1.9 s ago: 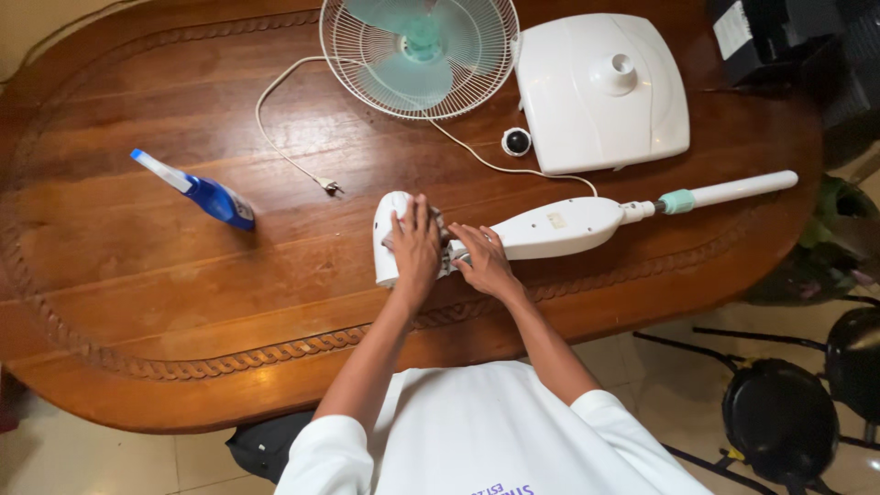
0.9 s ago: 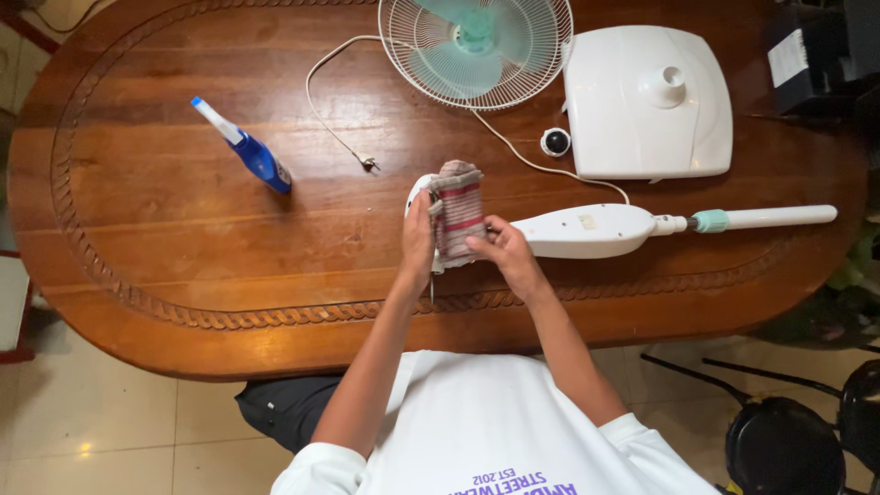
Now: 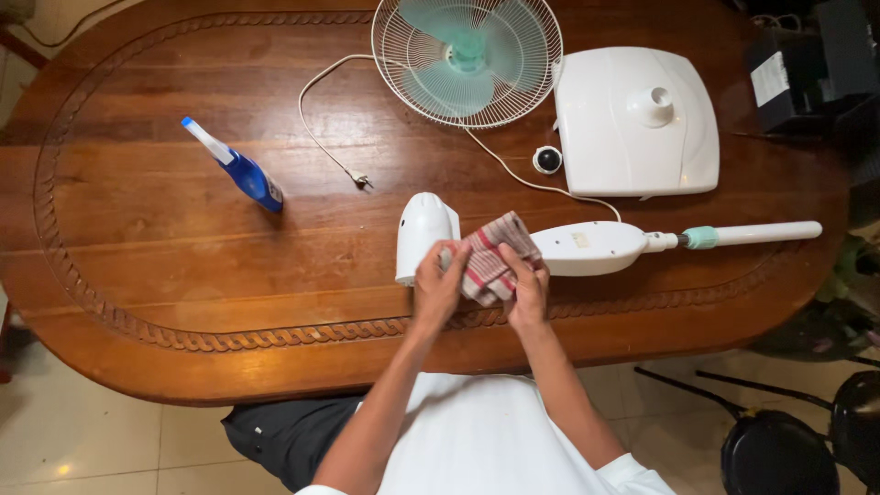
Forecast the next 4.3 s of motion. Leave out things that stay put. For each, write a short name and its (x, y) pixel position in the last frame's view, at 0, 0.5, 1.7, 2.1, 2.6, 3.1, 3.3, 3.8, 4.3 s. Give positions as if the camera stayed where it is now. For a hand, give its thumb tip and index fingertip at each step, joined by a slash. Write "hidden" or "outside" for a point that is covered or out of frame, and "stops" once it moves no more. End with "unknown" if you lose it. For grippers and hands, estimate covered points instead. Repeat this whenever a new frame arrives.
red and gray striped cloth: (492, 256) (464, 269) (452, 243) (453, 251) (450, 234) (452, 270) (445, 231) (452, 282) (443, 238)
white fan motor with stand pole: (577, 249) (563, 258) (563, 251) (563, 254) (562, 254) stops
left hand: (469, 247)/(467, 248) (433, 252)/(426, 240) (434, 235)/(427, 209) (434, 237)/(427, 212) (433, 237)/(426, 212) stops
right hand: (504, 251)/(508, 236) (465, 249)/(472, 241) (453, 241)/(450, 234) (455, 252)/(450, 249) (451, 222)/(451, 212) (459, 270)/(450, 252) (449, 229)/(444, 220) (458, 281)/(446, 260) (445, 236)/(438, 219)

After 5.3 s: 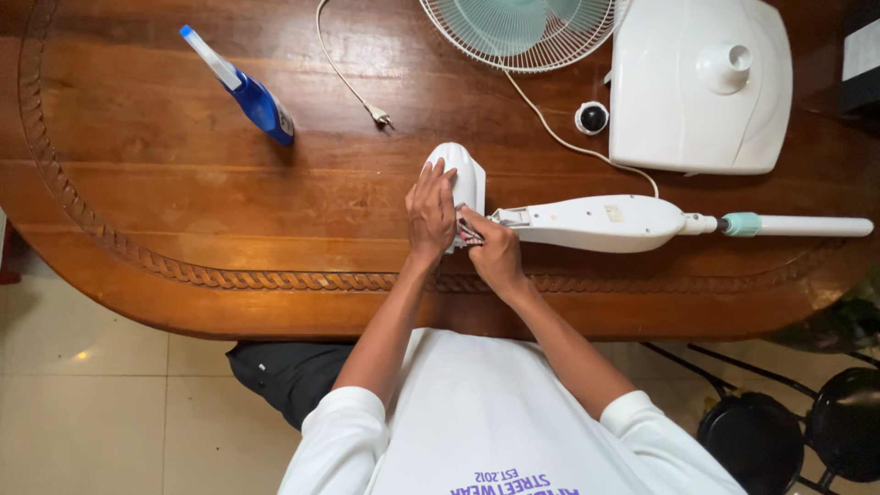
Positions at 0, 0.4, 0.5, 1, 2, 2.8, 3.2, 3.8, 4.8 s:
red and gray striped cloth: (467, 234) (466, 174) (467, 176) (462, 212) (478, 208) (455, 211) (463, 191) (455, 199) (449, 161)
left hand: (444, 185)/(451, 173) (443, 187)/(444, 169) (443, 190)/(445, 170) (421, 202)/(424, 187) (443, 259)/(403, 197) (442, 265)/(400, 196) (433, 242)/(391, 187) (432, 240)/(390, 188) (438, 240)/(397, 192)
right hand: (474, 230)/(464, 206) (461, 170)/(455, 154) (461, 173)/(455, 156) (465, 203)/(447, 186) (445, 229)/(435, 216) (444, 219)/(428, 206) (442, 228)/(422, 213) (434, 233)/(418, 227) (451, 164)/(430, 153)

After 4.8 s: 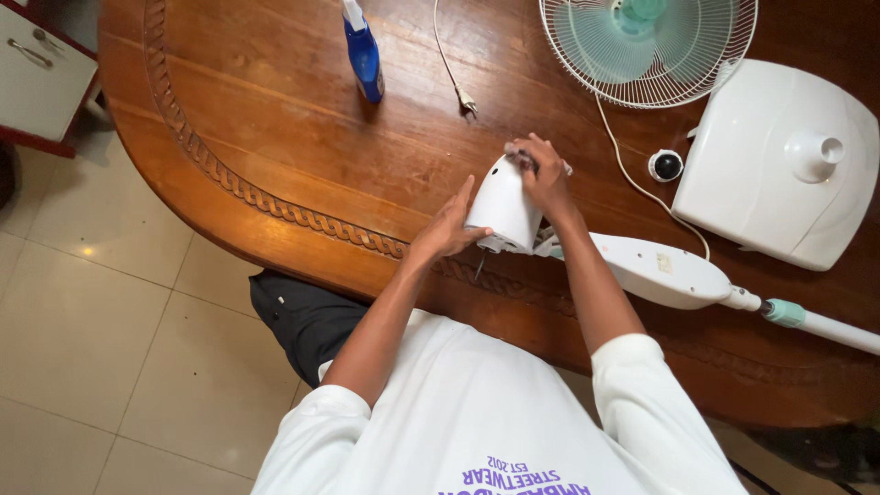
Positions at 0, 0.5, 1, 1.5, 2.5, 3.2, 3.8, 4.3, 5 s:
red and gray striped cloth: (528, 161) (514, 184) (521, 185) (517, 185) (556, 186) (547, 172) (541, 162) (527, 200) (528, 190)
left hand: (491, 232)/(467, 174) (492, 234)/(468, 175) (485, 236)/(466, 182) (502, 217)/(484, 177) (494, 198)/(481, 170) (470, 192)/(470, 173) (473, 189)/(483, 159) (488, 182)/(494, 166) (470, 179)/(477, 163)
right hand: (528, 165)/(513, 148) (513, 193)/(497, 177) (512, 188)/(508, 167) (521, 193)/(503, 168) (528, 186)/(519, 157) (509, 165)/(511, 140) (527, 158)/(529, 146) (496, 209)/(491, 186) (497, 200)/(491, 178)

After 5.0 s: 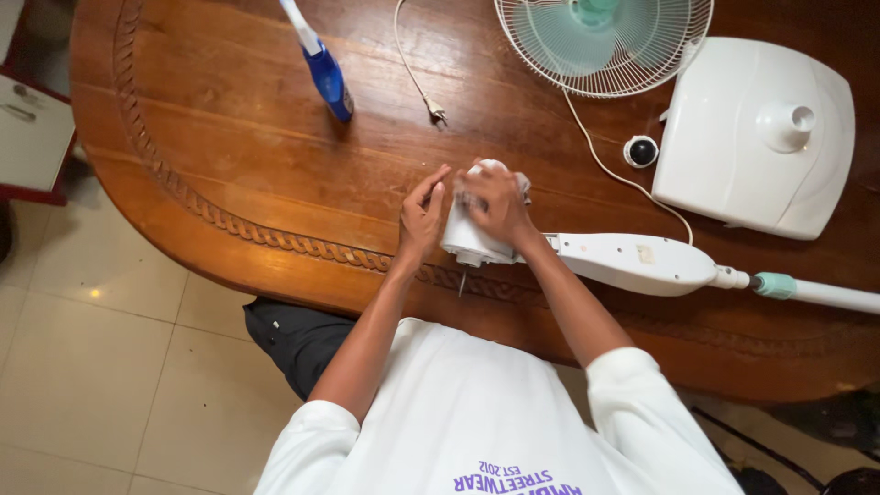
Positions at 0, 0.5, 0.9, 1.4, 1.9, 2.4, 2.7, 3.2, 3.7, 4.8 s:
red and gray striped cloth: (500, 188) (496, 214) (492, 180) (486, 208) (502, 220) (520, 210) (508, 215) (519, 223) (528, 205) (553, 174)
left hand: (439, 186)/(445, 169) (435, 185)/(442, 169) (428, 186)/(436, 171) (429, 201)/(436, 188) (427, 207)/(436, 195) (430, 211)/(440, 201) (431, 212)/(440, 202) (461, 228)/(462, 209) (463, 226)/(465, 211) (488, 202)/(489, 170)
right hand: (471, 202)/(462, 181) (489, 229)/(466, 209) (483, 183)/(477, 158) (478, 215)/(462, 189) (481, 250)/(453, 228) (488, 225)/(477, 195) (494, 234)/(472, 215) (492, 239)/(484, 203) (496, 219)/(500, 191) (519, 183)/(502, 165)

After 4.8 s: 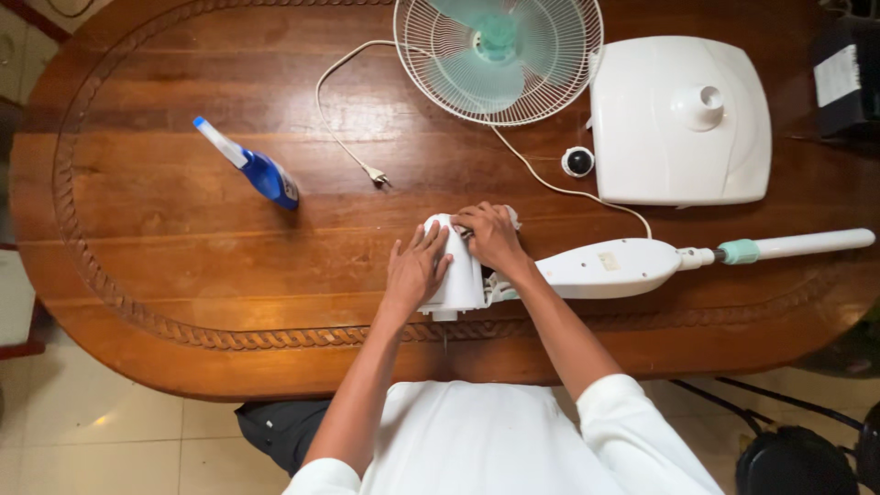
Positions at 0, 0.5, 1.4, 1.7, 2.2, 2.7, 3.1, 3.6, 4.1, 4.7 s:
red and gray striped cloth: (503, 219) (495, 215) (496, 212) (472, 235) (471, 236) (462, 233) (464, 234) (461, 236) (457, 237) (493, 210)
left hand: (451, 259)/(444, 229) (450, 257)/(441, 227) (452, 256)/(444, 227) (453, 256)/(444, 227) (452, 258)/(445, 228) (449, 257)/(442, 228) (449, 255)/(440, 225) (449, 256)/(439, 226) (435, 260)/(425, 240) (452, 265)/(430, 244)
right hand: (475, 234)/(454, 222) (467, 225)/(453, 219) (470, 223)/(452, 215) (475, 233)/(460, 230) (476, 240)/(458, 230) (468, 236)/(456, 230) (467, 237)/(456, 232) (466, 241)/(453, 234) (472, 245)/(448, 232) (458, 240)/(441, 234)

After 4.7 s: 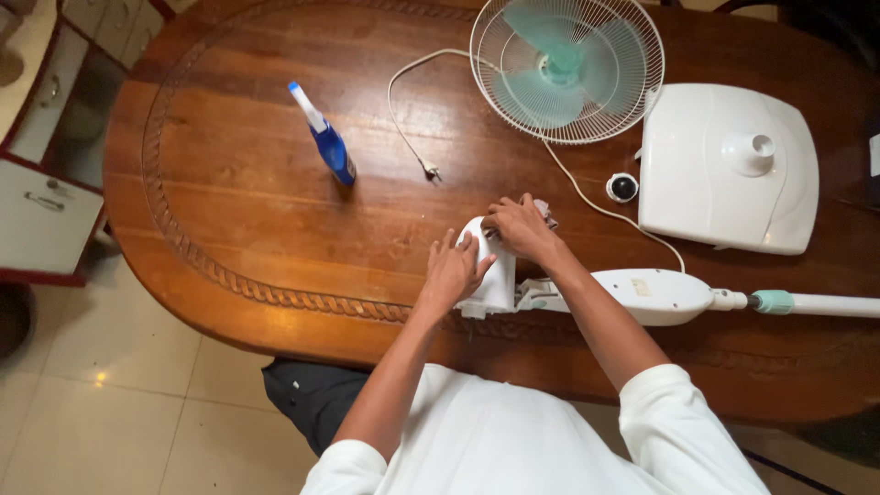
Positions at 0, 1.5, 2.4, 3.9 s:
red and gray striped cloth: (539, 214) (540, 229) (536, 242) (514, 214)
left hand: (492, 258)/(474, 236) (483, 277)/(478, 241) (493, 276)/(482, 245) (472, 266)/(456, 247)
right hand: (500, 237)/(485, 229) (501, 235)/(491, 226) (496, 240)/(487, 229) (479, 242)/(466, 234)

